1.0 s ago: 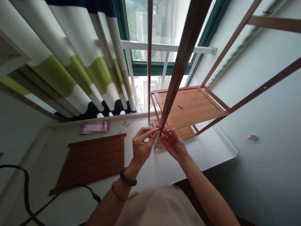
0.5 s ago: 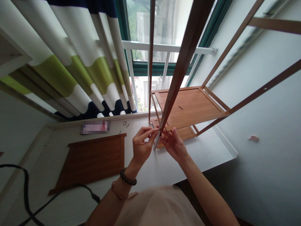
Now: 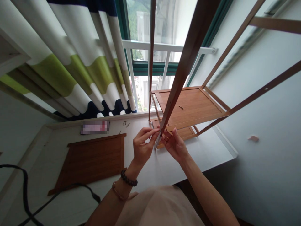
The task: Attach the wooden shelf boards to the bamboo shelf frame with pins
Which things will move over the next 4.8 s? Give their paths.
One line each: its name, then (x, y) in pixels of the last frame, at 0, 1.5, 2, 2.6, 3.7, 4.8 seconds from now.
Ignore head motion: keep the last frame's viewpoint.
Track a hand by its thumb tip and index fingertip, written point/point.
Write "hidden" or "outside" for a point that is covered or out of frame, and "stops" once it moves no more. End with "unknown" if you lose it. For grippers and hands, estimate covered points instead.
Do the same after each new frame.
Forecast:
small metal hex key: (154, 127) (159, 132) (159, 132) (160, 132) (160, 131) (160, 134)

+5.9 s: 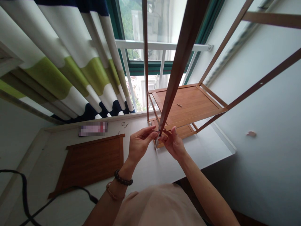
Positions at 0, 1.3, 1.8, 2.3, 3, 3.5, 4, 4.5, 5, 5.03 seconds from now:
small metal hex key: (156, 132) hidden hidden (158, 134) (159, 132) (159, 132) (159, 130) (158, 129) (156, 124) (156, 124)
left hand: (157, 134)/(156, 127) (158, 133)/(162, 132) (159, 133)/(162, 131) (159, 133)/(156, 129) (160, 132)/(158, 132) (160, 132)/(159, 131) (160, 132)/(158, 129) (160, 131)/(158, 128) (161, 131)/(156, 126) (161, 131)/(156, 126)
right hand: (174, 127)/(165, 127) (174, 128)/(169, 129) (173, 128)/(169, 129) (173, 128)/(169, 129) (174, 128)/(169, 129) (174, 128)/(170, 130) (173, 128)/(169, 129) stops

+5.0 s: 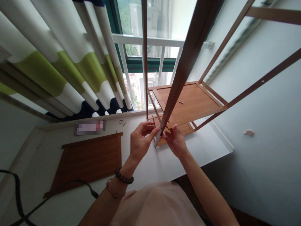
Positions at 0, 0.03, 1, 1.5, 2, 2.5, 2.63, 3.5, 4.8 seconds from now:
small metal hex key: (154, 123) (154, 123) (158, 131) (159, 128) (159, 129) (160, 129) (159, 128) (160, 127) (165, 131)
left hand: (159, 131)/(154, 125) (159, 131)/(154, 125) (158, 132)/(160, 127) (158, 132)/(159, 126) (157, 132)/(160, 130) (159, 131)/(160, 129) (159, 131)/(160, 129) (161, 130)/(160, 128) (165, 136)/(165, 134)
right hand: (176, 125)/(167, 127) (176, 125)/(167, 126) (174, 126)/(168, 129) (173, 126)/(167, 130) (172, 126)/(168, 130) (169, 126)/(169, 130) (170, 126)/(170, 128) (175, 128)/(174, 121) (176, 125)/(172, 124)

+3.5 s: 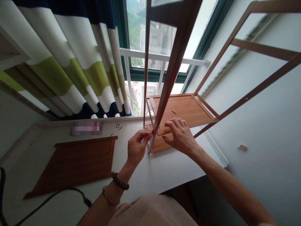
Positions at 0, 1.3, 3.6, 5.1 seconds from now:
left hand: (152, 136)/(151, 134) (156, 142)/(156, 140) (153, 135)/(153, 135) (155, 140)/(160, 144)
right hand: (166, 135)/(166, 129) (168, 133)/(165, 132) (164, 142)/(164, 135) (171, 135)/(164, 133)

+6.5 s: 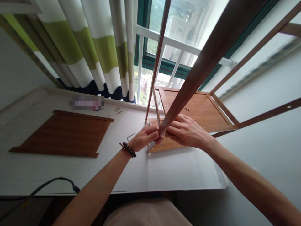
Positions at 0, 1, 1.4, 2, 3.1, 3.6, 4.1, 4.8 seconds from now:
bamboo shelf frame: (189, 93) (195, 92) (194, 92) (194, 92) (195, 92) (193, 91) (197, 93) (198, 93)
left hand: (159, 133)/(162, 139) (163, 134)/(163, 139) (164, 133)/(164, 139) (163, 133)/(164, 140) (164, 133)/(164, 140) (163, 133)/(164, 139) (164, 133)/(165, 139) (166, 134)/(166, 141)
right hand: (167, 137)/(166, 133) (169, 134)/(168, 133) (168, 133)/(168, 133) (169, 133)/(169, 133) (170, 132)/(170, 132) stops

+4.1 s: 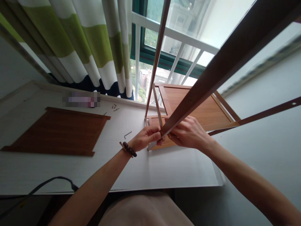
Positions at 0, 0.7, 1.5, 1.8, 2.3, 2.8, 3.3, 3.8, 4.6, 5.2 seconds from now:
left hand: (161, 134)/(163, 140) (163, 135)/(163, 143) (164, 135)/(163, 141) (165, 134)/(164, 142) (165, 135)/(166, 141) (164, 134)/(163, 138) (163, 135)/(164, 137) (162, 134)/(163, 136) (165, 134)/(167, 133) (167, 133)/(169, 132)

